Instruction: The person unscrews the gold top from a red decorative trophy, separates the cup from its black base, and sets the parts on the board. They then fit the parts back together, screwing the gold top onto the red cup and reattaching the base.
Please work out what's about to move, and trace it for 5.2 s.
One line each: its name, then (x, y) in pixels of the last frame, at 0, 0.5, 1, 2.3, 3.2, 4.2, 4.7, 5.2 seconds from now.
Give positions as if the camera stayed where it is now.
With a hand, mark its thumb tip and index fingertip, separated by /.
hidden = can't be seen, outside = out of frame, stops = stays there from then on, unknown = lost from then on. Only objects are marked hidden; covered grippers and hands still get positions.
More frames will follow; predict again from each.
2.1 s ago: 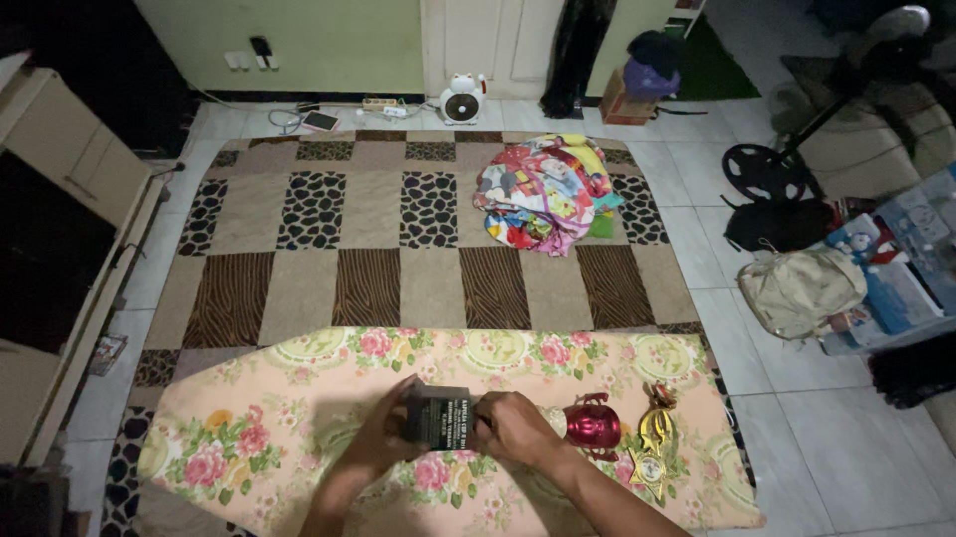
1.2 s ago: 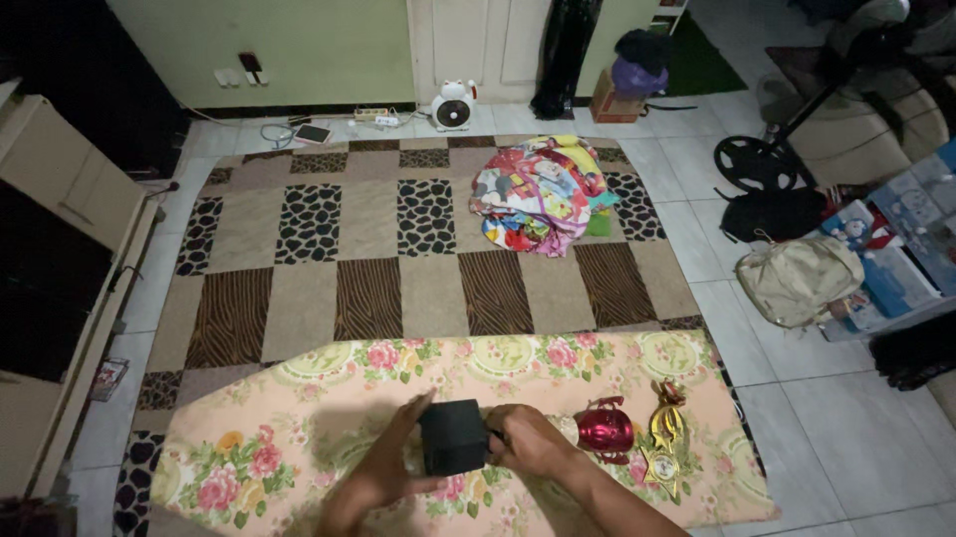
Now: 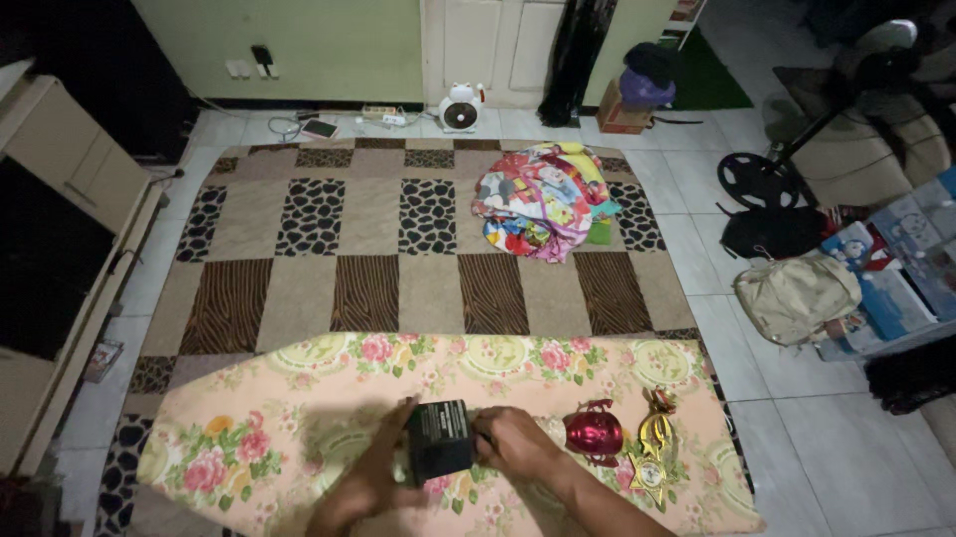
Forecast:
black trophy base: (441, 439) (441, 427) (441, 444) (441, 434) (451, 422) (452, 415) (455, 382) (450, 369)
red trophy cup with stem: (574, 433) (574, 430) (573, 430) (573, 427) (577, 426) (585, 422) (552, 453) (590, 468)
left hand: (428, 486)/(411, 399) (432, 475)/(397, 395) (414, 405)/(430, 449) (426, 433)/(420, 394) (423, 448)/(411, 427) (415, 409)/(431, 395) (446, 392)/(453, 360) (439, 347)/(446, 349)
right hand: (480, 445)/(481, 438) (482, 442)/(480, 435) (480, 444)/(479, 433) (480, 446)/(471, 430) (487, 436)/(482, 426) (498, 421)/(492, 415) (497, 410)/(489, 415) (479, 397)/(477, 392)

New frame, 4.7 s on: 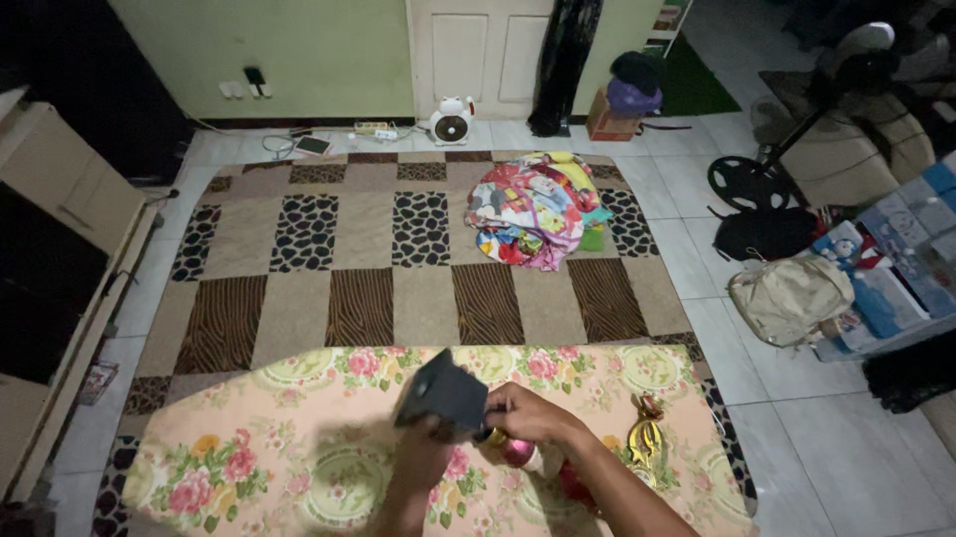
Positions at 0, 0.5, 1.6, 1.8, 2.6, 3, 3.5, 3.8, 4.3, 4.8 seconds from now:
black trophy base: (445, 394) (440, 381) (439, 388) (440, 383) (442, 394) (436, 409) (437, 418) stops
red trophy cup with stem: (544, 462) (582, 477) (528, 485) (535, 484) (543, 465) (594, 454) (537, 455) (597, 443) (539, 457) (601, 438)
left hand: (436, 404)/(442, 371) (429, 359)/(436, 361) (414, 380)/(431, 370) (413, 373)/(427, 364) (428, 413)/(408, 381) (391, 398)/(417, 425) (412, 415)/(411, 392) (402, 405)/(416, 427) (406, 419)/(411, 399) (400, 407)/(415, 412)
right hand: (487, 421)/(480, 426) (469, 408)/(468, 403) (473, 434)/(472, 421) (481, 429)/(474, 416) (477, 434)/(481, 424) (475, 434)/(472, 430) (484, 442)/(477, 435) (479, 432)/(475, 422) (481, 445)/(472, 433) (481, 444)/(476, 428)

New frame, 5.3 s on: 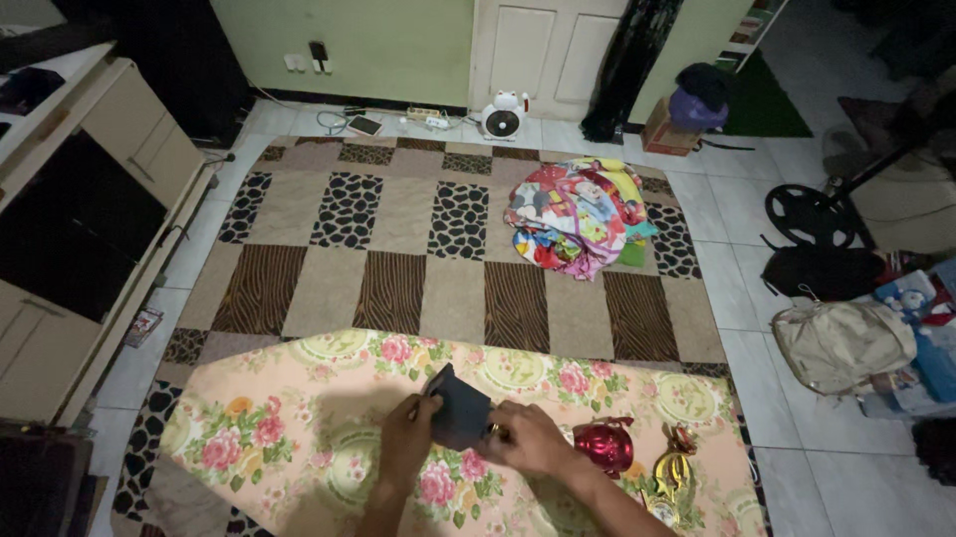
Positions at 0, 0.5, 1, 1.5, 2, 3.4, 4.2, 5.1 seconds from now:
black trophy base: (457, 410) (476, 419) (483, 423) (470, 410) (469, 415) (463, 434) stops
red trophy cup with stem: (590, 445) (599, 447) (601, 444) (604, 445) (598, 451) (605, 466) stops
left hand: (435, 398)/(437, 410) (477, 441)/(455, 424) (483, 449)/(462, 418) (458, 422)/(436, 396) (456, 424)/(436, 394) (439, 408)/(443, 420) (455, 460)/(442, 392) (445, 405)/(445, 409)
right hand: (490, 438)/(489, 426) (518, 454)/(517, 422) (524, 451)/(521, 425) (510, 444)/(500, 423) (500, 435)/(498, 425) (508, 444)/(504, 441) stops

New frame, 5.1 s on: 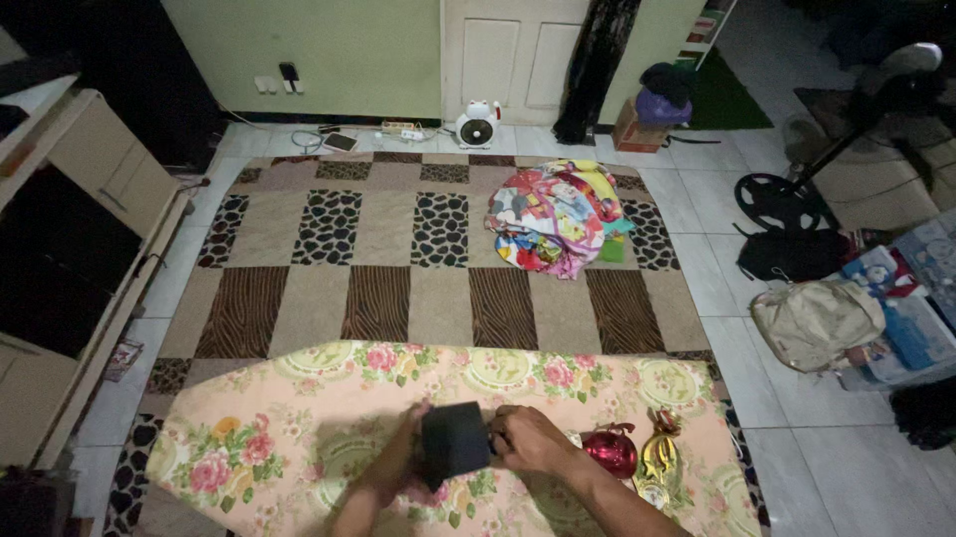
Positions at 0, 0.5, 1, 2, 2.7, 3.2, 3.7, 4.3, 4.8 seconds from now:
black trophy base: (454, 442) (464, 444) (471, 436) (472, 426) (476, 442) (473, 437) (471, 402) (474, 410) (484, 378)
red trophy cup with stem: (597, 450) (600, 449) (598, 450) (595, 444) (606, 456) (619, 472) (684, 460) (759, 532) (665, 524)
left hand: (436, 410)/(436, 415) (458, 443)/(463, 419) (474, 480)/(484, 403) (475, 466)/(471, 398) (474, 468)/(478, 402) (473, 465)/(475, 400) (479, 422)/(473, 377) (494, 445)/(493, 404) (489, 418)/(512, 381)
right hand: (502, 443)/(500, 440) (503, 447)/(502, 442) (503, 447)/(501, 441) (504, 446)/(499, 438) (501, 448)/(494, 422) (499, 467)/(499, 434) (536, 445)/(531, 407) (559, 484)/(557, 432) (550, 468)/(556, 436)

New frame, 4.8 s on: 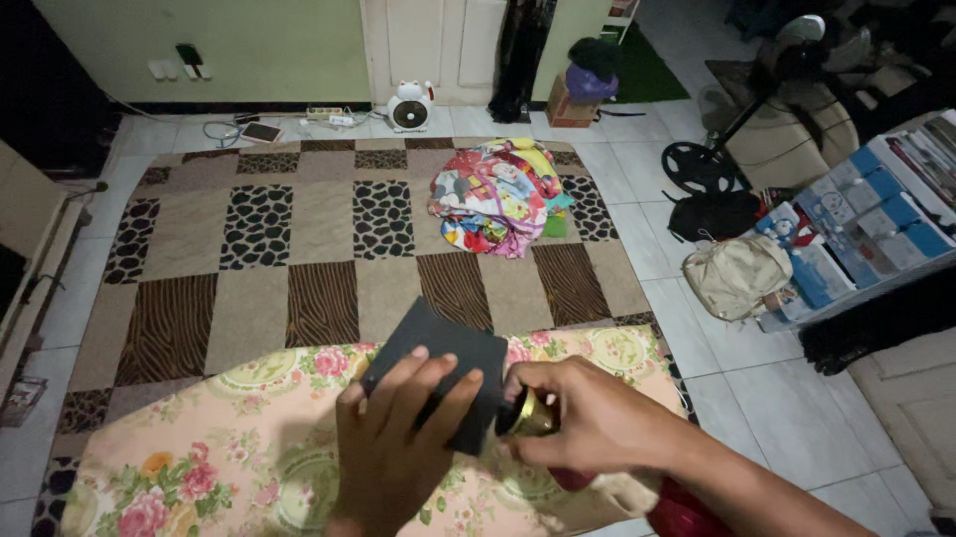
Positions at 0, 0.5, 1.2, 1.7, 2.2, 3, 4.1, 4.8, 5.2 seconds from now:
black trophy base: (441, 373) (432, 412) (482, 444) (491, 445) (506, 448) (520, 439) (521, 423) (536, 434) (513, 433)
red trophy cup with stem: (627, 489) (531, 473) hidden hidden (492, 525) hidden hidden hidden hidden
black square cover plate: hidden hidden (484, 444) (494, 443) (511, 450) (530, 438) (526, 423) (274, 299) (274, 299)
left hand: (450, 413)/(470, 373) (429, 468)/(399, 374) (486, 509)/(475, 442) (500, 489)/(468, 428) (522, 500)/(471, 433) (531, 490)/(478, 415) (535, 465)/(488, 387) (528, 458)/(496, 395) (473, 418)/(465, 384)
right hand: (515, 453)/(518, 420) (483, 424)/(464, 424) (497, 440)/(489, 423) (510, 455)/(504, 400) (562, 478)/(553, 440) (573, 480)/(544, 453) (581, 456)/(564, 444) (536, 414)/(514, 384) (512, 392)/(495, 381)

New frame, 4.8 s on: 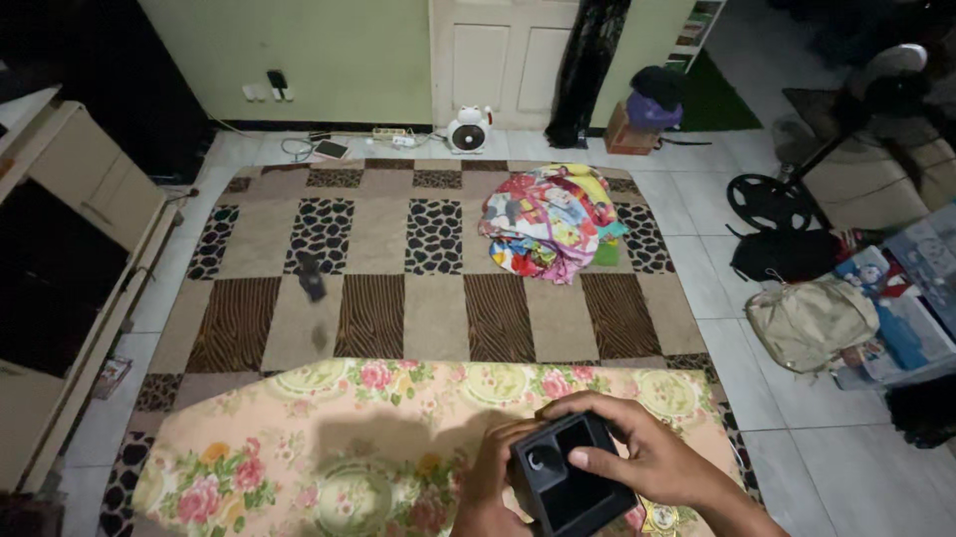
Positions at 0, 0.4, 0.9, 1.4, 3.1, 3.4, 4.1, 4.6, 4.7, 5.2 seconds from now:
black trophy base: (572, 474) (548, 470) (538, 475) (549, 477) hidden (530, 400) (545, 429) (551, 431) (558, 434) (581, 417)
red trophy cup with stem: hidden hidden hidden hidden hidden hidden (516, 466) (523, 470) (527, 473) (538, 450)
left hand: (562, 499)/(533, 427) (508, 448)/(503, 411) (532, 478)/(537, 459) (536, 480)/(529, 441) unknown
right hand: (574, 453)/(552, 419) (551, 427)/(533, 413) (547, 429)/(531, 420) (561, 436)/(547, 407) unknown

